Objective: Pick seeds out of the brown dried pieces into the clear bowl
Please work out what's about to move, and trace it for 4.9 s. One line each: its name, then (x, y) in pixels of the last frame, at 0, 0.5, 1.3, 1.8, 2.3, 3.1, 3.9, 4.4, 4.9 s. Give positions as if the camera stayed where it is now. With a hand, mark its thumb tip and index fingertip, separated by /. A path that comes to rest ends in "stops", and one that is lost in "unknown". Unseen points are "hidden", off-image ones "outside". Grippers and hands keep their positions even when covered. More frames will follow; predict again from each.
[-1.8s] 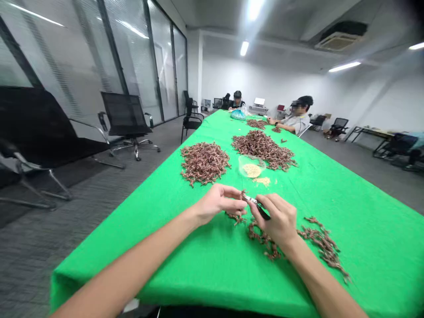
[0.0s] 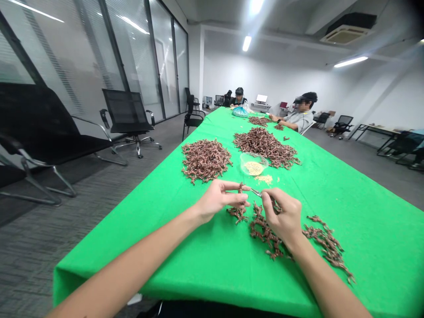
small black-handled pliers: (261, 195) (263, 203) (261, 201) (261, 201) (258, 206) (264, 197) (260, 194) (257, 194) (257, 196)
brown dried piece: (241, 188) (245, 192) (245, 193) (245, 194) (243, 198) (237, 191) (240, 190) (244, 191) (245, 194)
left hand: (250, 199)/(251, 190) (252, 203)/(254, 200) (253, 203)/(255, 201) (252, 206)/(257, 200) (252, 211)/(255, 201) (247, 195)/(246, 192) stops
right hand: (264, 196)/(261, 198) (261, 202)/(260, 199) (264, 202)/(260, 200) (262, 202)/(259, 201) (257, 196)/(255, 213) (264, 189)/(258, 200) (258, 195)/(255, 196) (257, 197)/(253, 196) (257, 199)/(255, 199)

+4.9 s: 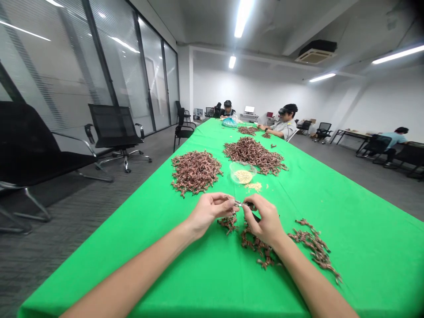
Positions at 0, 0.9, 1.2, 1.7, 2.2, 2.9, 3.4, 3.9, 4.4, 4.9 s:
brown dried piece: (234, 204) (234, 206) (233, 206) (231, 199) stops
left hand: (235, 202)/(236, 202) (240, 214)/(240, 210) (239, 217)/(236, 208) (236, 205)/(234, 194) (235, 204)/(235, 190) (234, 201)/(232, 195) (235, 202)/(233, 197) stops
right hand: (245, 209)/(244, 208) (246, 211)/(246, 210) (244, 211)/(243, 210) (245, 206)/(244, 212) (248, 208)/(245, 211) (246, 199)/(239, 212) (245, 199)/(241, 211) (244, 200)/(239, 213) (245, 201)/(244, 219) (246, 203)/(243, 220)

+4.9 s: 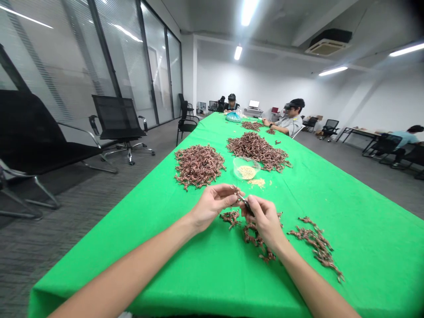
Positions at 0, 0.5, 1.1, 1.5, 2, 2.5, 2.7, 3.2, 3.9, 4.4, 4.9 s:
brown dried piece: (236, 192) (236, 192) (237, 192) (235, 191) (228, 186) (226, 184) (225, 184) (226, 185) (228, 188) stops
left hand: (238, 199)/(238, 192) (238, 199)/(239, 192) (238, 197)/(242, 194) (238, 198)/(240, 194) (235, 192)/(235, 189) stops

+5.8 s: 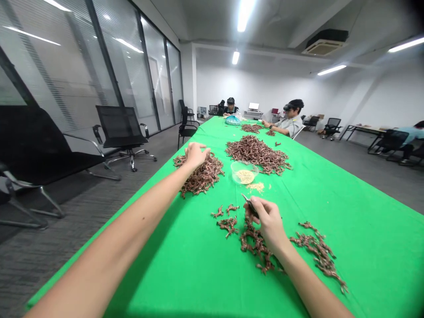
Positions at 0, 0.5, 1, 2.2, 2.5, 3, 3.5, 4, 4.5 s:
small black-handled pliers: (250, 204) (264, 196) (252, 184) (256, 198) (254, 199) (247, 204) (240, 206) stops
brown dried piece: (232, 208) (232, 208) (235, 210) (236, 199) (235, 199) (234, 199) (231, 196) stops
left hand: (209, 150)/(207, 149) (228, 193)/(227, 191) (237, 214)/(240, 210) (234, 205)/(231, 195) (236, 203)/(236, 202) (237, 207)/(236, 200) (234, 205)/(232, 198) stops
right hand: (253, 200)/(247, 212) (263, 191)/(261, 201) (255, 187)/(252, 191) (243, 201)/(246, 202) (241, 202)/(244, 204) (239, 207)/(239, 206) (242, 206)/(239, 220) stops

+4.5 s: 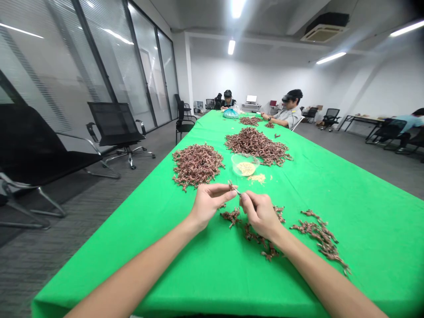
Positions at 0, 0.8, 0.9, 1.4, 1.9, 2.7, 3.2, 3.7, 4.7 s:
small black-handled pliers: (242, 196) (246, 192) (247, 194) (245, 195) (245, 196) (258, 183) (263, 180) (259, 181) (258, 185)
brown dried piece: (233, 186) (230, 183) (232, 184) (233, 186) (232, 186) (203, 146) hidden hidden hidden
brown dried piece: (221, 204) (221, 204) (221, 204) (221, 204) (221, 204) (221, 204) (221, 204) (223, 197) (223, 194)
left hand: (237, 194)/(236, 189) (235, 191)/(232, 185) (236, 192)/(233, 185) (239, 195)/(235, 187) (238, 193)/(234, 186) (211, 149)/(206, 145) (238, 187)/(235, 181) (229, 204)/(225, 201) (223, 199)/(228, 196)
right hand: (242, 197)/(243, 210) (247, 194)/(244, 202) (245, 195)/(244, 199) (242, 197)/(244, 196) (243, 197)/(246, 195) (256, 185)/(253, 192) (263, 180)/(258, 186) (258, 182)/(255, 189) (255, 186)/(254, 193)

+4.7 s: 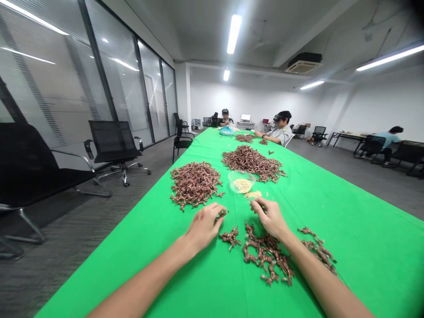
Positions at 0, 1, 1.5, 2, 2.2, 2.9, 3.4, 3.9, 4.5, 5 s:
small black-handled pliers: (256, 202) (254, 205) (253, 206) (253, 207) stops
brown dried piece: (223, 213) (222, 222) (221, 220) (221, 223) (221, 223) (224, 224) stops
left hand: (222, 218)/(227, 215) (225, 222)/(225, 219) (228, 226)/(227, 218) (228, 226)/(227, 223) (229, 227)/(228, 223) (230, 228)/(229, 224) (231, 226)/(230, 223) (229, 227)/(230, 225) (228, 228)/(227, 229) (228, 228)/(227, 230)

